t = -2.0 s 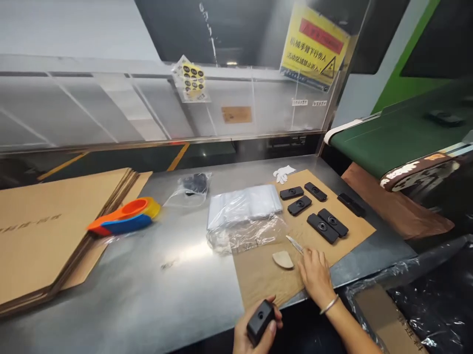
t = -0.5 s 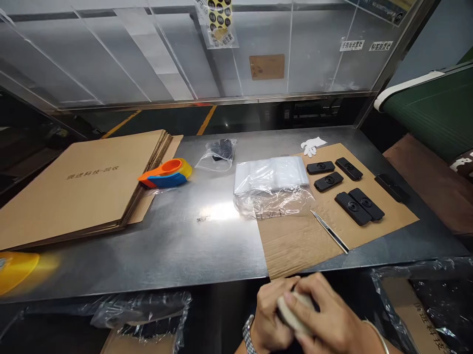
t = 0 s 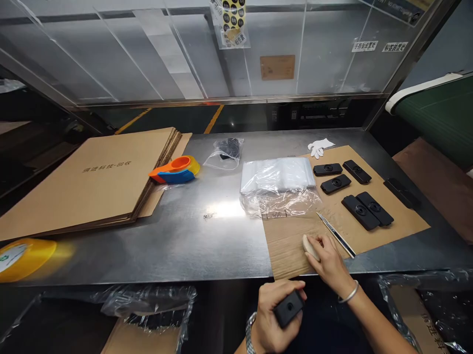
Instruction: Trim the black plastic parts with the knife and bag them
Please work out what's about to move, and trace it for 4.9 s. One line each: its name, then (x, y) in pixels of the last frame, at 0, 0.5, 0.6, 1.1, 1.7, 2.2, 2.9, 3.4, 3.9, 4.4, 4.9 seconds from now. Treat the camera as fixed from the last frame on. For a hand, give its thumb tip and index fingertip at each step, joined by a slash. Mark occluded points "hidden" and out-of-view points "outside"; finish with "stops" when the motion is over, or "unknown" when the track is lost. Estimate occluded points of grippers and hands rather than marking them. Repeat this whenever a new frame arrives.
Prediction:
black plastic housing: (289, 308) (286, 300) (287, 299) (279, 294) (264, 279) (271, 276) (289, 293) (288, 294) (289, 297) (291, 298) (287, 322)
left hand: (300, 316)/(309, 289) (302, 317)/(311, 292) (302, 315)/(313, 295) (272, 267)/(289, 266) (241, 263)/(257, 252) (244, 268)/(259, 255) (274, 290)/(286, 272) (270, 282)/(287, 272) (273, 285)/(287, 274) (278, 288)/(288, 277) (283, 287)/(307, 348)
right hand: (310, 251)/(305, 236) (311, 269)/(300, 261) (309, 281)/(297, 272) (302, 282)/(292, 267) (285, 293)/(278, 295) (295, 277)/(287, 282) (312, 273)/(306, 255) (315, 267)/(306, 253) (315, 270)/(307, 256) (315, 268)/(307, 257) (308, 281)/(301, 273)

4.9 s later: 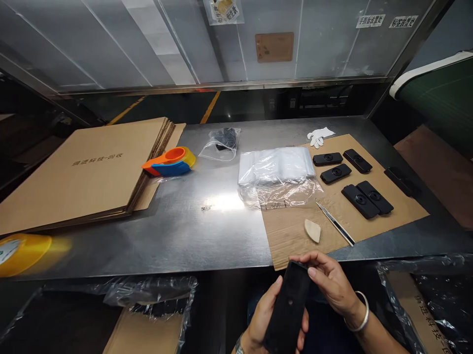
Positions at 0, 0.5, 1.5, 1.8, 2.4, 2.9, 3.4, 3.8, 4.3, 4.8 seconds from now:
black plastic housing: (287, 309) (281, 295) (279, 290) (279, 290) (288, 303) (289, 299) (290, 294) (285, 265) (277, 266) (268, 271)
left hand: (283, 275)/(307, 333) (273, 265)/(302, 274) (267, 263)/(295, 265) (268, 263)/(297, 267) (281, 270)/(313, 312) (275, 265)/(304, 272) (273, 265)/(304, 272) (249, 258)/(275, 254) (258, 265)/(264, 243) (247, 259)/(269, 242)
right hand: (308, 269)/(301, 262) (309, 246)/(303, 242) (333, 222)/(335, 221) (333, 222)/(334, 217) (310, 281)/(294, 251) (317, 289)/(299, 257) (317, 286)/(301, 255) (309, 284)/(307, 250) (289, 299)/(302, 267) (316, 254)/(313, 247)

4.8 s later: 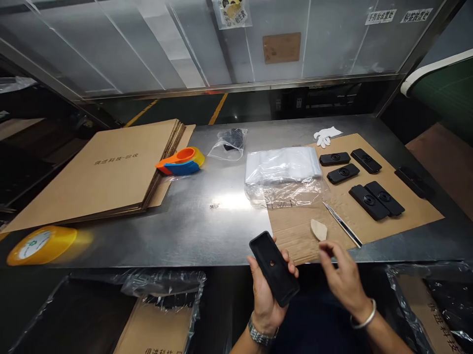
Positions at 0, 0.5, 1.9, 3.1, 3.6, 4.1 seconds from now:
black plastic housing: (274, 268) (280, 274) (274, 260) (267, 259) (265, 261) (260, 260)
slim metal utility knife: (343, 225) (340, 221) (305, 304) (299, 309) (298, 310) (295, 312)
left hand: (254, 255)/(276, 240) (263, 253)/(284, 243) (257, 242)/(279, 232) (249, 246)/(270, 231) (246, 250)/(268, 233) (240, 254)/(261, 233)
right hand: (323, 254)/(320, 246) (341, 225)/(343, 222) (301, 305)/(302, 326) (295, 308)/(298, 330) (294, 310)/(297, 332) (293, 311)/(290, 331)

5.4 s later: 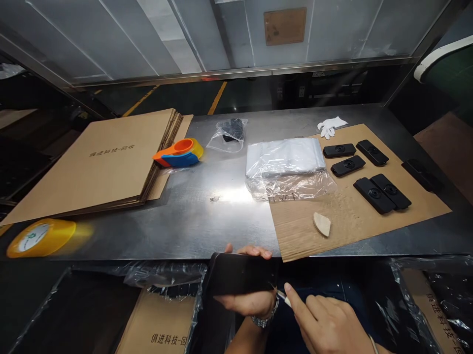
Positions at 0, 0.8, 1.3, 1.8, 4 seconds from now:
black plastic housing: (241, 274) (253, 259) (273, 258) (274, 257) (279, 264)
slim metal utility knife: (289, 302) (312, 283) (292, 315) (321, 275) (327, 294)
left hand: (215, 292)/(232, 247) (231, 254)/(251, 233) (257, 245)/(273, 234) (257, 241)/(278, 234) (258, 246)/(279, 232)
right hand: (304, 311)/(287, 288) (317, 292)/(300, 281) (290, 304)/(281, 296) (324, 280)/(317, 295) (339, 299)/(325, 278)

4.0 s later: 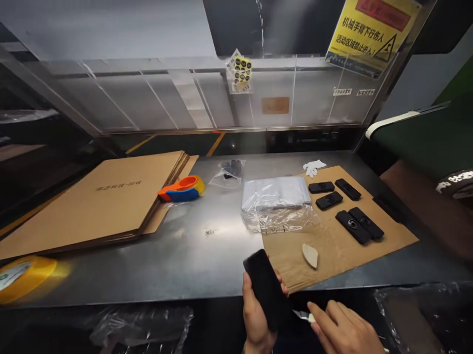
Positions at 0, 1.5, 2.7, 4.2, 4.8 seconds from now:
black plastic housing: (268, 288) (270, 284) hidden (300, 311) (307, 328)
slim metal utility knife: (310, 318) (311, 310) (315, 342) (303, 302) (316, 279)
left hand: (250, 271)/(269, 258) (254, 267)/(279, 272) unknown
right hand: (320, 320)/(309, 303) (318, 313)/(312, 311) (300, 314)/(304, 353) (294, 307)/(304, 312) (303, 285)/(313, 295)

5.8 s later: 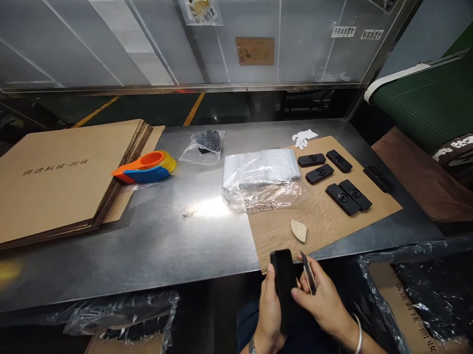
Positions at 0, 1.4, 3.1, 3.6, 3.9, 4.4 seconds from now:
black plastic housing: (287, 293) (283, 294) hidden hidden hidden (281, 233)
slim metal utility knife: (310, 275) (318, 211) hidden hidden hidden hidden
small clear plastic bag: hidden hidden (264, 177) (267, 177) (269, 176) (267, 193)
left hand: (275, 265)/(294, 274) (277, 261)/(302, 266) unknown
right hand: (295, 288)/(296, 257) (319, 219)/(317, 209) (276, 184)/(280, 181) (281, 181)/(280, 181) (283, 165)/(284, 171) (287, 189)/(289, 194)

